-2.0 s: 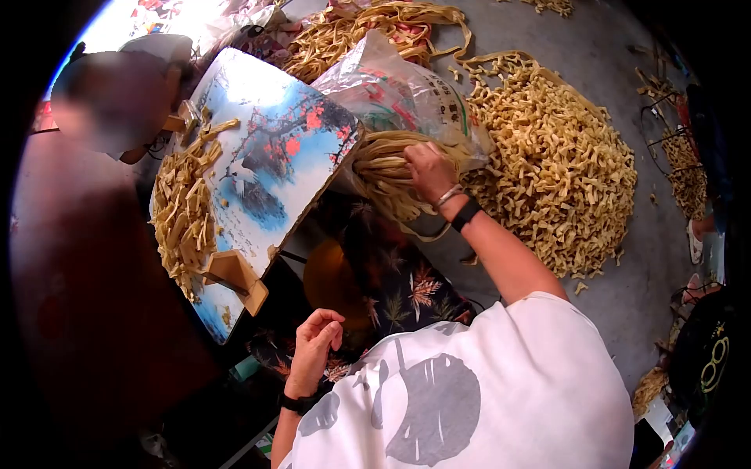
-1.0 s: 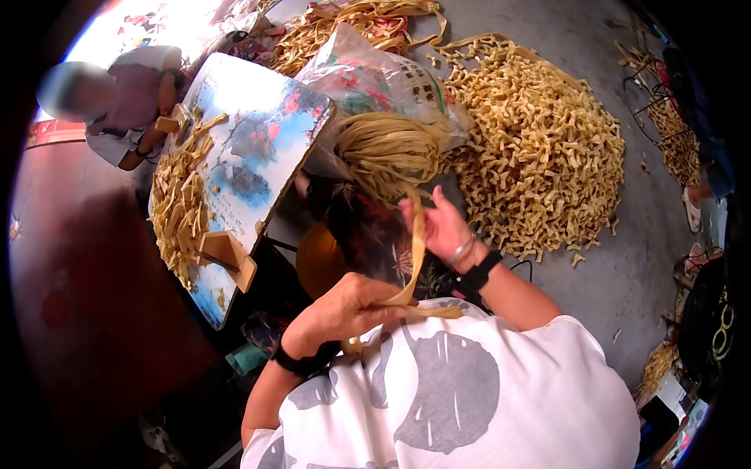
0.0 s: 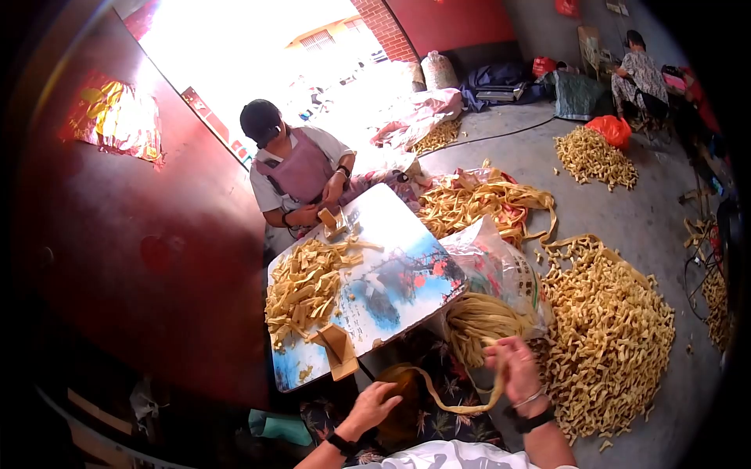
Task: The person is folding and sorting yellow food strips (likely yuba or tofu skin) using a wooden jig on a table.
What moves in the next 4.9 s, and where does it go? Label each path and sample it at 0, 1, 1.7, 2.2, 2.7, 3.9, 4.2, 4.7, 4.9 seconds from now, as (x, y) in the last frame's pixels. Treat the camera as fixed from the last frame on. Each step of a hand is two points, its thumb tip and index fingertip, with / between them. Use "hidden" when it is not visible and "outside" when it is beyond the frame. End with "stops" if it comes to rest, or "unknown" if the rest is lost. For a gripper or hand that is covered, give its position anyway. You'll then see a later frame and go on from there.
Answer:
long yellow tofu skin strip: (455, 408) (455, 398) (383, 361) (395, 380) (380, 400) (356, 419) (366, 414) (362, 411) (362, 408)
left hand: (398, 396)/(396, 385) (395, 398)/(396, 404) (368, 374)/(382, 362) (347, 395)/(350, 393) (368, 415)/(370, 413) (366, 415)/(368, 409) (357, 416)/(356, 409) stops
right hand: (503, 345)/(498, 346) (530, 348)/(521, 344) (387, 413)/(374, 397) (481, 333)/(473, 337) (390, 380)/(384, 383) (338, 415)/(342, 409) (367, 401)/(369, 406) stops

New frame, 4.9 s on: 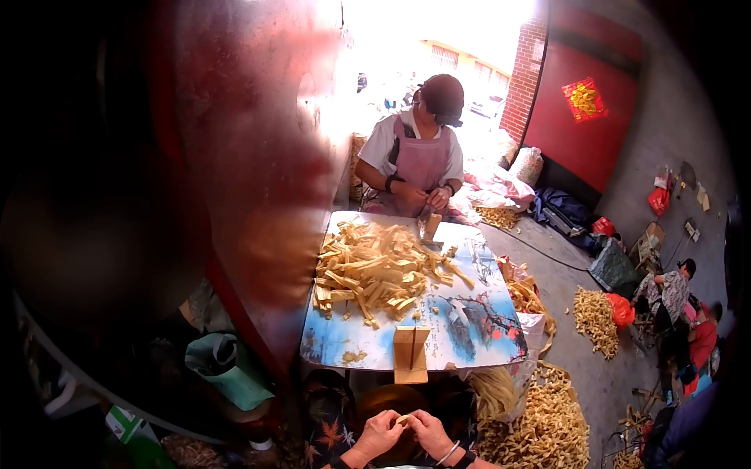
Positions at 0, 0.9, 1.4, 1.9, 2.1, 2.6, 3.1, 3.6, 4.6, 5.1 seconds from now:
long yellow tofu skin strip: (401, 420) (407, 397) (409, 400) (406, 410) (407, 408) (411, 338) (394, 349) (408, 390) (404, 418) (405, 421)
left hand: (400, 423)/(398, 421) (391, 402)/(396, 398) (408, 415)/(410, 412) (395, 417)/(396, 421) (395, 414)/(397, 419) (401, 338)/(397, 341) (393, 347)/(397, 348) (392, 394)/(400, 406) (404, 419)/(403, 415) (401, 418)/(403, 414)
right hand: (408, 418)/(403, 419) (423, 402)/(420, 410) (405, 401)/(403, 404) (412, 404)/(414, 402) (417, 397)/(416, 399) (427, 338)/(428, 339) (432, 354)/(426, 359) (417, 393)/(417, 388) (408, 414)/(402, 419) (411, 419)/(405, 423)

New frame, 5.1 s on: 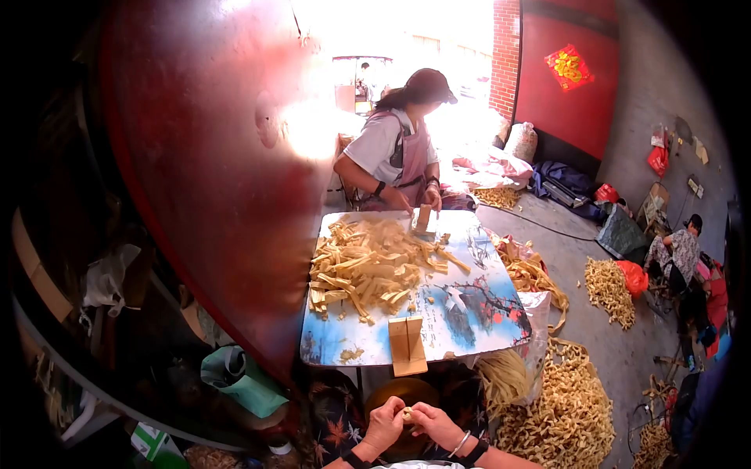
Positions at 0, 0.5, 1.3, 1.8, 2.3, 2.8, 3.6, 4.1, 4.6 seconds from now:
long yellow tofu skin strip: (406, 414) (415, 409) (416, 403) (429, 406) (429, 403) (429, 401) (410, 332) (392, 345) (411, 398)
left hand: (402, 411)/(404, 407) (411, 407)/(413, 409) (413, 406)/(414, 400) (424, 413)/(423, 418) (422, 409)/(419, 412) (419, 409)/(419, 414) (400, 334)/(396, 333) (390, 348)/(395, 345) (392, 399)/(400, 409)
right hand: (412, 412)/(407, 416) (417, 405)/(411, 408) (429, 410)/(431, 407) (435, 398)/(429, 404) (432, 398)/(428, 397) (420, 409)/(422, 408) (427, 330)/(428, 330) (424, 355)/(424, 353) (412, 396)/(413, 395)

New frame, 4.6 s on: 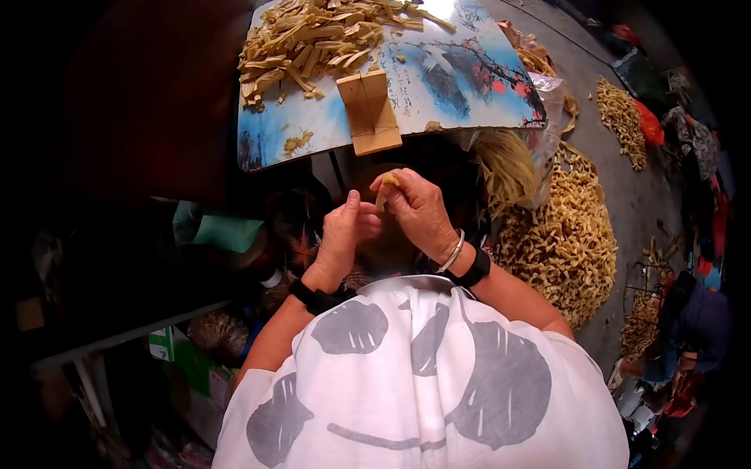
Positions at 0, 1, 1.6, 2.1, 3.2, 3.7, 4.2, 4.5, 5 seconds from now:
long yellow tofu skin strip: (384, 191) (393, 214) (389, 202) (384, 189) (391, 192) (388, 185) (381, 162) (367, 90) (342, 112)
left hand: (359, 196)/(374, 209) (383, 213)/(387, 202) (378, 201)/(374, 197) (364, 190)/(370, 182) (387, 211)/(389, 211) (381, 211)/(387, 220) (368, 178)/(374, 180) (352, 97)/(351, 101) (338, 115)/(348, 116)
right hand: (382, 188)/(383, 186) (394, 200)/(394, 205) (397, 192)/(389, 201) (404, 202)/(409, 201) (385, 202)/(387, 195) (382, 193)/(382, 195) (391, 141)/(385, 151) (388, 79)/(394, 83) (389, 135)/(397, 131)

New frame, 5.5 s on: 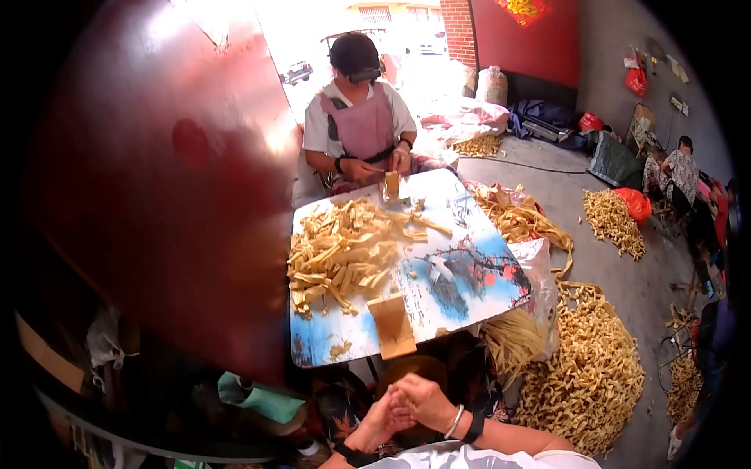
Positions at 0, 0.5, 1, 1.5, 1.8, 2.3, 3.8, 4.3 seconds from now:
long yellow tofu skin strip: (395, 396) (420, 399) (415, 394) (416, 396) (425, 393) (418, 374) (402, 375) (388, 311)
left hand: (399, 395)/(407, 401) (414, 404)/(414, 401) (413, 396)/(412, 391) (412, 392)/(411, 387) (425, 397)/(425, 395) (419, 386)/(422, 378) (395, 385)/(398, 387) (377, 313)/(376, 314)
right hand: (397, 397)/(395, 392) (427, 384)/(420, 393) (417, 395)/(417, 395) (422, 391)/(415, 396) (426, 395)/(427, 398) (428, 389)/(431, 387) (407, 369)/(404, 370) (402, 308)/(403, 304)

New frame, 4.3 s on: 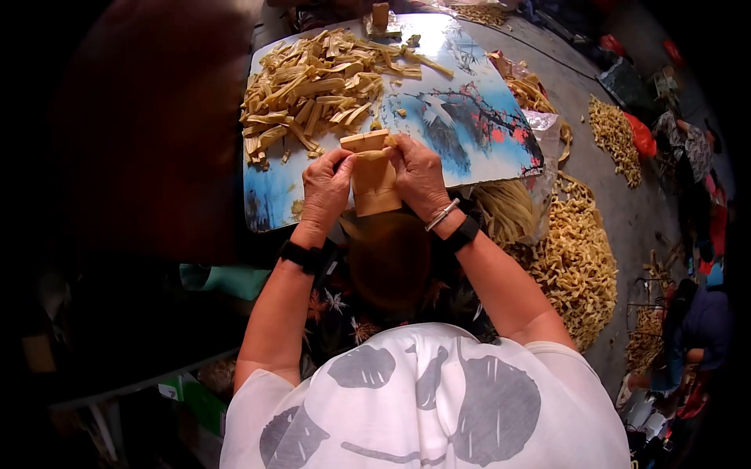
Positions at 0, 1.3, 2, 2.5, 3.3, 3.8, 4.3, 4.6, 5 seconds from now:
long yellow tofu skin strip: (370, 154) (396, 276) (406, 265) (419, 265) (409, 251) (423, 267) (420, 255) (404, 256) (402, 273)
left hand: (354, 157)/(352, 158) (386, 269)/(392, 269) (403, 266)/(407, 259) (423, 264)/(422, 266) (415, 260)/(414, 252) (425, 272)/(421, 269) (408, 255)/(409, 252) (393, 262)/(395, 269) (411, 259)/(405, 257)
right hand: (390, 151)/(391, 145) (404, 267)/(403, 266) (407, 260)/(402, 259) (419, 256)/(411, 262) (423, 269)/(426, 260) (427, 255)/(423, 255) (416, 250)/(415, 251) (413, 248)/(414, 256) (398, 270)/(396, 264)

